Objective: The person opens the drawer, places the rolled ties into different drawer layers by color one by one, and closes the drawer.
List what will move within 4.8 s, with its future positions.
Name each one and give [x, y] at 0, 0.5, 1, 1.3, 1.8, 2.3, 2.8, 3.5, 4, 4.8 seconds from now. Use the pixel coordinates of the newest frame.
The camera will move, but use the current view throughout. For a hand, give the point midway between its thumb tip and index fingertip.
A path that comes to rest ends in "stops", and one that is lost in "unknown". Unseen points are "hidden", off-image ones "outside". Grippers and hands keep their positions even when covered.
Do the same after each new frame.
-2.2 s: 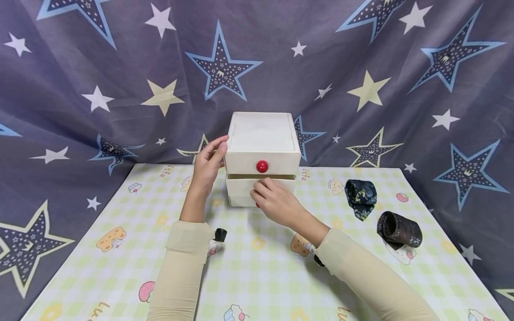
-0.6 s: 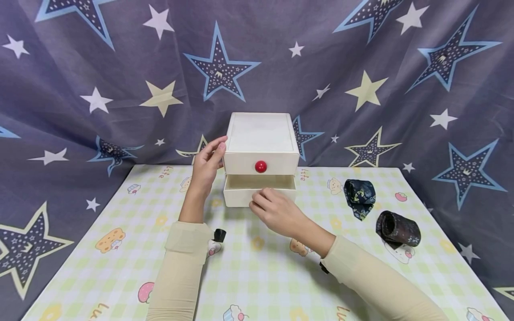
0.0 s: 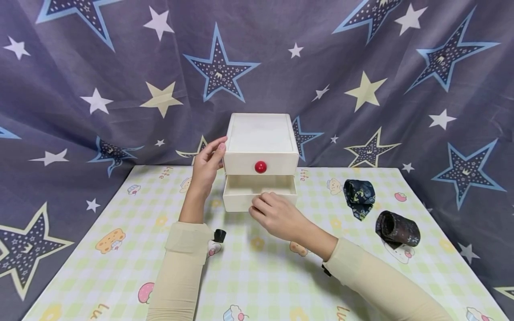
right hand: [247, 208] [247, 210] [247, 215] [248, 216] [246, 220] [253, 218] [266, 210] [321, 193] [363, 201] [370, 214]

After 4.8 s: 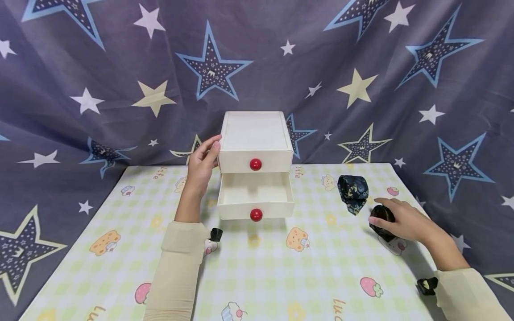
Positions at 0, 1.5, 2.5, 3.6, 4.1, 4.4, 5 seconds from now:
rolled dark brown tie: [387, 224] [384, 220] [381, 216] [353, 187] [333, 173] [318, 171] [286, 170]
right hand: [363, 209] [368, 218] [369, 214] [342, 187] [325, 176] [310, 173] [282, 172]

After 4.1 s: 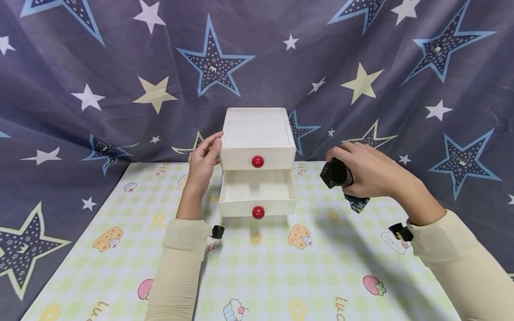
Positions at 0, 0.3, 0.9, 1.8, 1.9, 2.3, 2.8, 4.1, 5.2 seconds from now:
rolled dark brown tie: [337, 173] [322, 171] [290, 170] [271, 183] [270, 183] [269, 183] [271, 179] [272, 184] [272, 186]
right hand: [328, 174] [313, 171] [284, 170] [265, 185] [264, 186] [265, 182] [265, 178] [263, 184] [264, 186]

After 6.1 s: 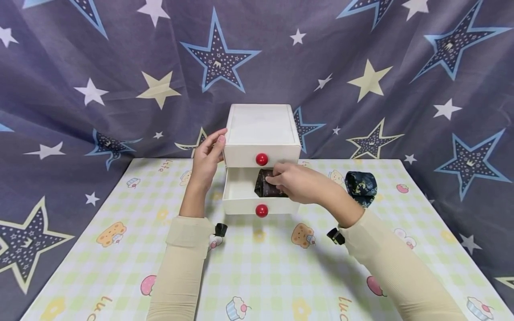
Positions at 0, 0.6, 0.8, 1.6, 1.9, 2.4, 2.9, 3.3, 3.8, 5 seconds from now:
right hand: [265, 185] [266, 184] [265, 184] [256, 211] [253, 215] [252, 214] [252, 210] [252, 206] [251, 202] [251, 196]

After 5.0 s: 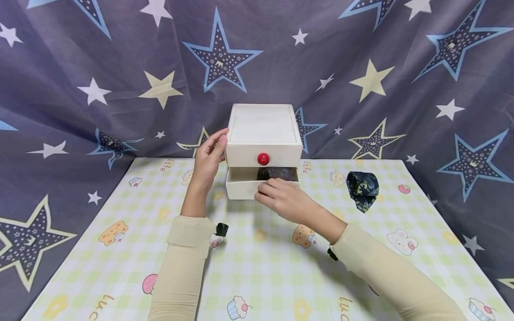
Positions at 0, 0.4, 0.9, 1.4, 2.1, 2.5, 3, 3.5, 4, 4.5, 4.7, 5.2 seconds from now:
white drawer with red knob: [263, 187] [263, 185] [262, 184] [262, 183] [262, 181] [262, 180] [262, 180] [262, 184] [262, 192] [262, 199] stops
rolled dark brown tie: [277, 174] [277, 174] [277, 174] [277, 174] [277, 174] [277, 174] [277, 174] [277, 174] [277, 174] [277, 174] [277, 174] [267, 186]
right hand: [253, 195] [252, 193] [252, 191] [253, 189] [253, 187] [252, 186] [252, 187] [252, 193] [252, 202] [251, 212] [257, 199] [264, 185]

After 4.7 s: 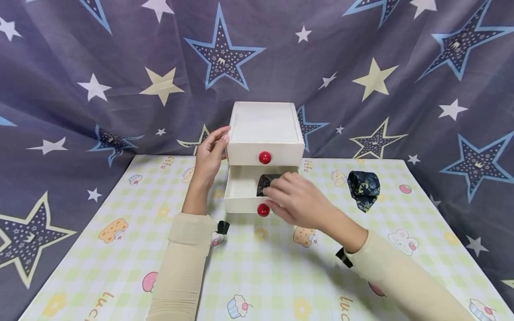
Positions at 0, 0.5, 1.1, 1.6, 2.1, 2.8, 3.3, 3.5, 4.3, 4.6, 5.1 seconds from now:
rolled dark brown tie: [274, 183] [272, 184] [270, 184] [270, 185] [265, 183] [266, 184] [267, 184] [267, 184] [261, 186] stops
right hand: [259, 198] [265, 184] [258, 187] [261, 182] [255, 176] [259, 177] [265, 175] [268, 176] [256, 183] stops

